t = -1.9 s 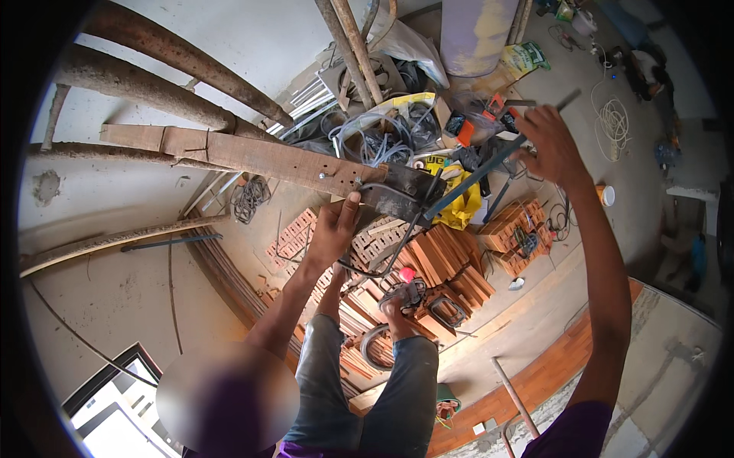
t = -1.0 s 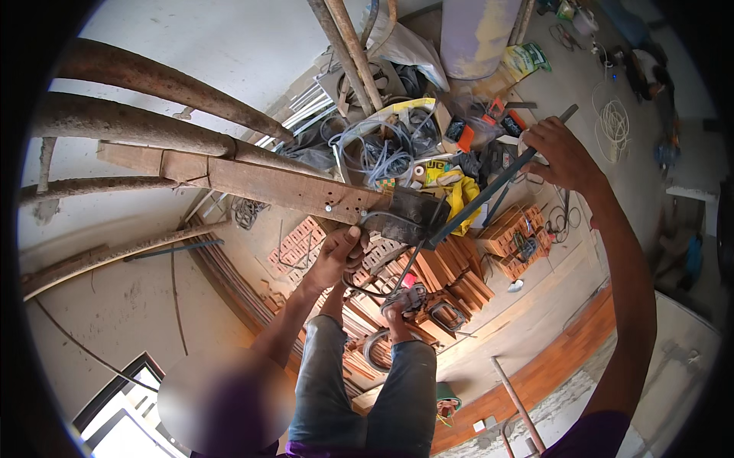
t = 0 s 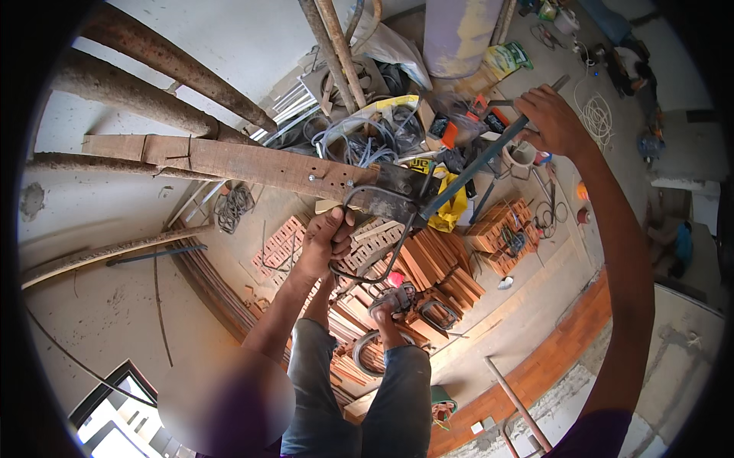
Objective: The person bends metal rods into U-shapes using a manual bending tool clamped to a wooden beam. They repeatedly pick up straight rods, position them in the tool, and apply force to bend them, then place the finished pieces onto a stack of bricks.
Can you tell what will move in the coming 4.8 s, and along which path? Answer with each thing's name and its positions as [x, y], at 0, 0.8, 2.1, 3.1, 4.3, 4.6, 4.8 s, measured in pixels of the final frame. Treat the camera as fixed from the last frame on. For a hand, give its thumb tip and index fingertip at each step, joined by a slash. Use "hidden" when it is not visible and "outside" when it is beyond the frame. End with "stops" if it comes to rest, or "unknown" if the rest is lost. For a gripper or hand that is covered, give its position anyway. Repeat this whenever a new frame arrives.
blue rebar bending wrench: [491, 152] [506, 173] [507, 209] [507, 213] [509, 223] [501, 237] [497, 234]
left hand: [336, 209]/[349, 224] [333, 210]/[343, 231] [329, 217]/[343, 233] [328, 224]/[337, 241] [324, 226]/[332, 241] [325, 224]/[339, 235] [324, 225]/[340, 233]
right hand: [523, 139]/[520, 107] [533, 171]/[541, 149] [545, 203]/[552, 181] [544, 209]/[551, 192] [548, 222]/[556, 209] [552, 241]/[558, 228] [551, 241]/[560, 231]

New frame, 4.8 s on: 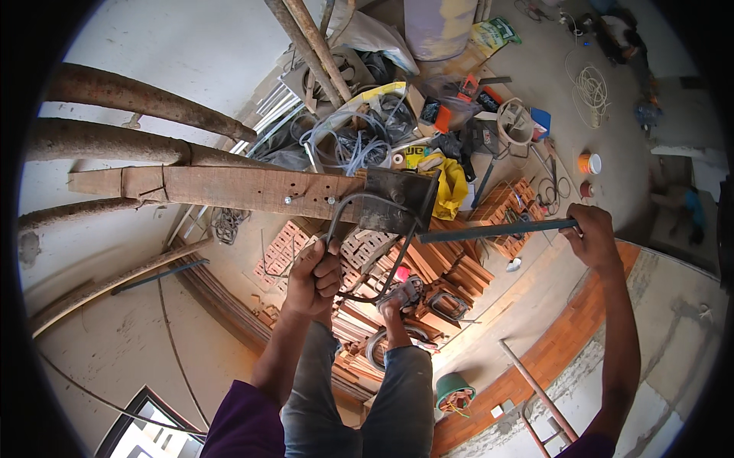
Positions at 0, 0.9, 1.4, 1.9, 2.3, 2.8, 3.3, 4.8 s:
bent metal rod loop: [370, 244] [321, 290] [330, 271] [369, 246] [373, 244] [374, 240] stops
blue rebar bending wrench: [505, 229] [395, 312] [526, 179] [509, 267] [505, 229] [500, 199] [484, 242] [502, 235]
left hand: [316, 242]/[334, 249] [290, 293]/[299, 300] [276, 271]/[292, 279] [317, 237]/[336, 248] [322, 244]/[339, 253] [321, 236]/[338, 244] stops
right hand: [563, 233]/[571, 222] [437, 345]/[441, 349] [495, 218]/[481, 228] [537, 316]/[537, 327] [564, 244]/[579, 243] [557, 193]/[568, 179] [538, 266]/[544, 258] [563, 258]/[577, 264]

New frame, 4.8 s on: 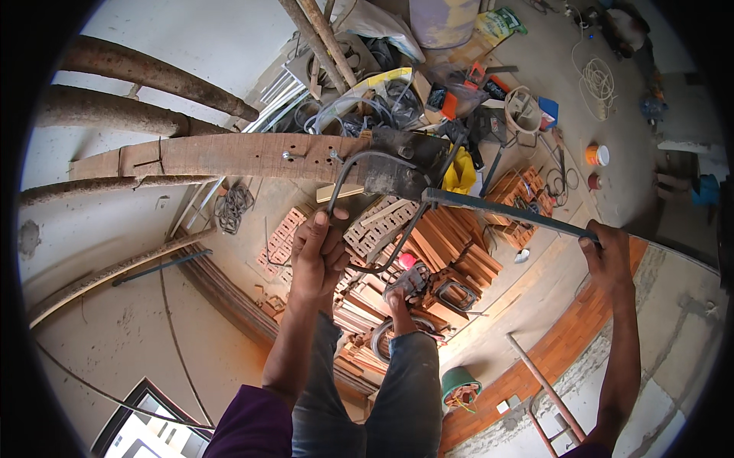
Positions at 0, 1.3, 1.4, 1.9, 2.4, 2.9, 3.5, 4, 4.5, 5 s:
bent metal rod loop: [378, 211] [384, 219] [376, 216] [393, 231] [389, 238] [391, 204] [397, 214] [380, 214] [365, 223] [367, 204]
blue rebar bending wrench: [514, 213] [474, 266] [470, 262] [558, 240] [504, 274] [526, 269] [469, 174] [472, 201] [503, 264] [502, 279]
left hand: [318, 214]/[341, 215] [317, 224]/[342, 228] [317, 220]/[341, 224] [329, 259]/[350, 258] [338, 281]/[362, 269] [424, 257]/[420, 234] [410, 277]/[420, 254] [316, 268]/[342, 253] [292, 180]/[324, 201] [287, 162]/[316, 177]
right hand: [578, 236]/[593, 244] [510, 308]/[514, 320] [513, 305]/[520, 313] [524, 300]/[516, 321] [482, 345]/[481, 355] [489, 336]/[494, 347] [417, 257]/[409, 270] [396, 267]/[391, 274] [471, 319]/[466, 323] [473, 338]/[466, 347]

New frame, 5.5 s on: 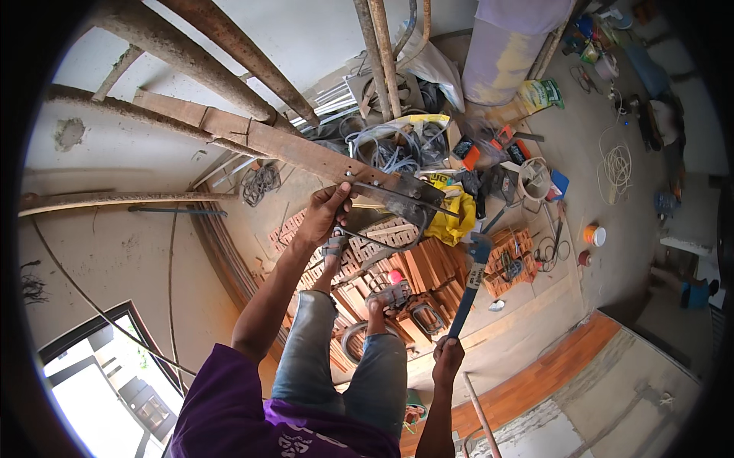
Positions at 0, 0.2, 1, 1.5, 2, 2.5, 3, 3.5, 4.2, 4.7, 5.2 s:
blue rebar bending wrench: [469, 292] [450, 275] [500, 232] [507, 223] [478, 212] [465, 203] [472, 230] [510, 240] [496, 232] [479, 277] [531, 293]
left hand: [346, 186]/[355, 197] [348, 186]/[355, 200] [349, 191]/[354, 201] [351, 197]/[354, 211] [350, 217]/[360, 221] [349, 217]/[361, 213] [348, 187]/[353, 202] stops
right hand: [455, 338]/[439, 347] [448, 322]/[437, 336] [542, 265]/[548, 275] [542, 249]/[546, 259] [512, 250]/[518, 263] [515, 225]/[532, 234] [500, 275]/[501, 287] [542, 274]/[548, 274] [525, 251]/[532, 253] [493, 312]/[500, 324] [520, 310]/[517, 317]

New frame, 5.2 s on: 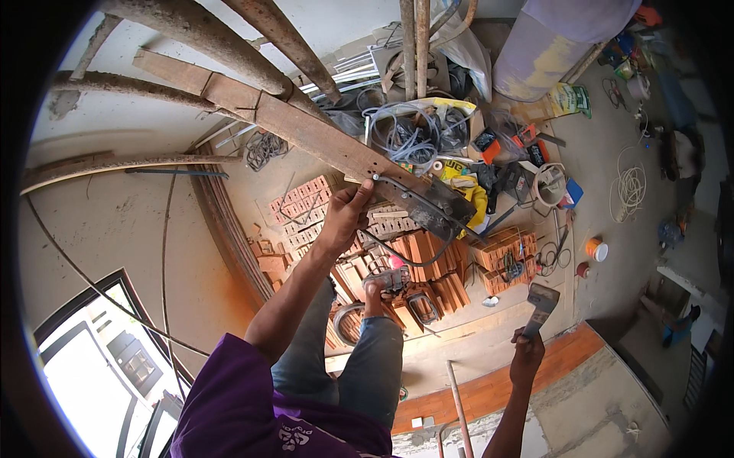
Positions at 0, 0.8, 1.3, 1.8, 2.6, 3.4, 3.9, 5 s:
blue rebar bending wrench: [537, 317] [532, 201] [473, 300] [533, 259] [524, 178] [528, 191] [531, 207] [548, 198]
right hand: [523, 333]/[518, 337] [567, 192]/[581, 181] [482, 341]/[483, 347] [546, 295]/[546, 296] [557, 166]/[568, 141] [562, 180]/[573, 156] [561, 206]/[573, 186] [590, 196]/[609, 176]

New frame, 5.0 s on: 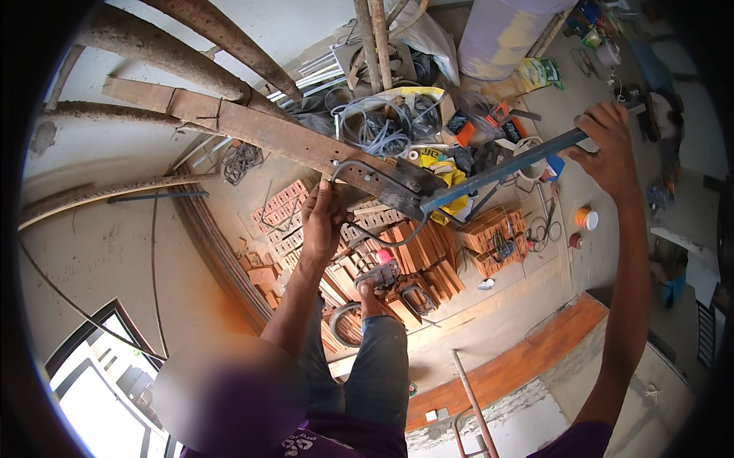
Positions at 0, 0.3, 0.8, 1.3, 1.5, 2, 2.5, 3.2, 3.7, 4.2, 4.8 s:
blue rebar bending wrench: [522, 161] [496, 201] [449, 284] [449, 261] [521, 340] [521, 354] [450, 256] [516, 214] [508, 174] [499, 164] [511, 182]
left hand: [326, 182]/[333, 195] [322, 181]/[337, 196] [325, 173]/[331, 197] [330, 170]/[328, 198] [334, 168]/[332, 195] [335, 168]/[335, 194] [338, 169]/[340, 195] [333, 170]/[332, 195] stops
right hand: [566, 153]/[583, 129] [532, 240]/[536, 238] [447, 323]/[444, 331] [462, 314]/[464, 318] [482, 326]/[481, 325] [479, 327]/[477, 325] [468, 311]/[472, 313] [541, 252]/[545, 254] [543, 170]/[553, 150] [534, 172]/[542, 169] [540, 183]/[552, 168]

